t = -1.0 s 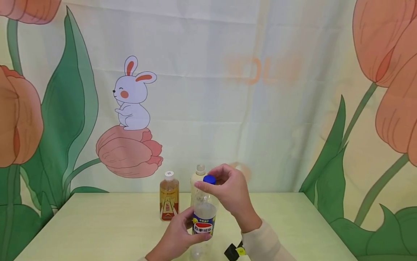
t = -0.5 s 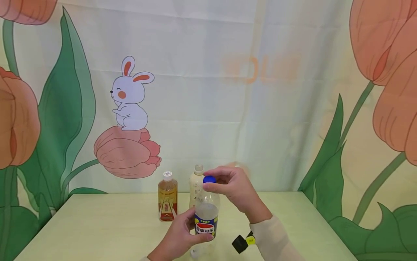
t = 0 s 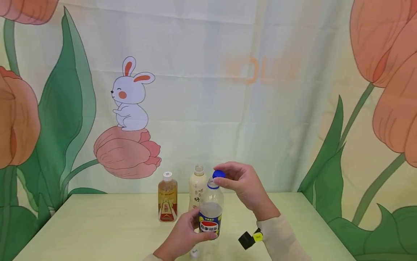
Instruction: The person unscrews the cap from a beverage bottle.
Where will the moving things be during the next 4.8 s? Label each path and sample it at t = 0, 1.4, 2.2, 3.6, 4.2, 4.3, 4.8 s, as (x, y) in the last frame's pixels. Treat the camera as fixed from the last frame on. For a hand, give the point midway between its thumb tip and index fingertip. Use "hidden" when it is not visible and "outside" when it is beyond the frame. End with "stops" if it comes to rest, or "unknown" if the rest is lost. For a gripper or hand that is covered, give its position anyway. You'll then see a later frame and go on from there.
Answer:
clear Pepsi bottle with blue label: (210, 219) (228, 196) stops
blue bottle cap: (219, 175) (225, 239) (229, 246) stops
left hand: (211, 208) (223, 189) (223, 187) (217, 199) (210, 202) (207, 202) (186, 198)
right hand: (208, 171) (217, 227) (220, 235) (219, 213) (213, 211) (211, 210) (195, 206)

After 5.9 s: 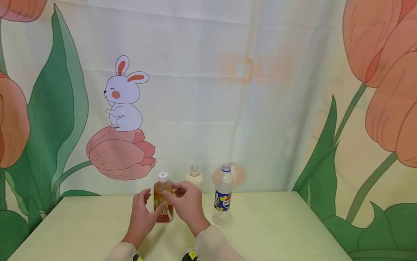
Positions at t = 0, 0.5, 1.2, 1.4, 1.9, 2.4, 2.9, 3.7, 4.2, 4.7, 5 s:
amber tea bottle with red and yellow label: (163, 199) (161, 201) (157, 202) (157, 202) (157, 203) (162, 208) (184, 219) (197, 235) (194, 231) (196, 237) (198, 233)
white bottle cap with QR code: (163, 176) (163, 176) (160, 177) (160, 177) (159, 179) (163, 180) (183, 188) (199, 200) (195, 198) (197, 205) (199, 198)
left hand: (159, 188) (162, 187) (162, 191) (162, 191) (163, 194) (166, 196) (185, 206) (198, 220) (196, 217) (197, 224) (198, 218)
right hand: (168, 182) (162, 171) (158, 169) (157, 170) (157, 172) (159, 174) (176, 183) (190, 193) (187, 193) (189, 196) (190, 192)

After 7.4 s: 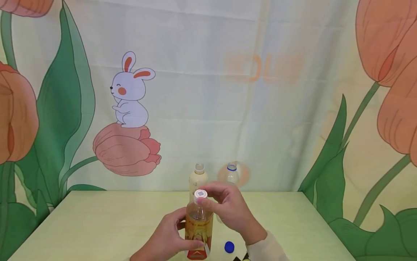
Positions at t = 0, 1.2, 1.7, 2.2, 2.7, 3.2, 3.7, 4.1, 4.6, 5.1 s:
amber tea bottle with red and yellow label: (199, 228) (199, 229) (198, 228) (196, 228) (195, 229) (193, 227) (188, 224) (181, 219) (165, 202) (162, 198)
white bottle cap with QR code: (201, 195) (202, 194) (200, 195) (199, 195) (197, 195) (195, 193) (190, 191) (187, 186) (176, 216) (159, 243)
left hand: (200, 215) (200, 216) (199, 216) (197, 215) (196, 215) (194, 214) (190, 211) (183, 207) (168, 193) (165, 189)
right hand: (193, 189) (195, 186) (194, 186) (192, 184) (191, 184) (187, 187) (185, 183) (183, 181) (172, 206) (158, 231)

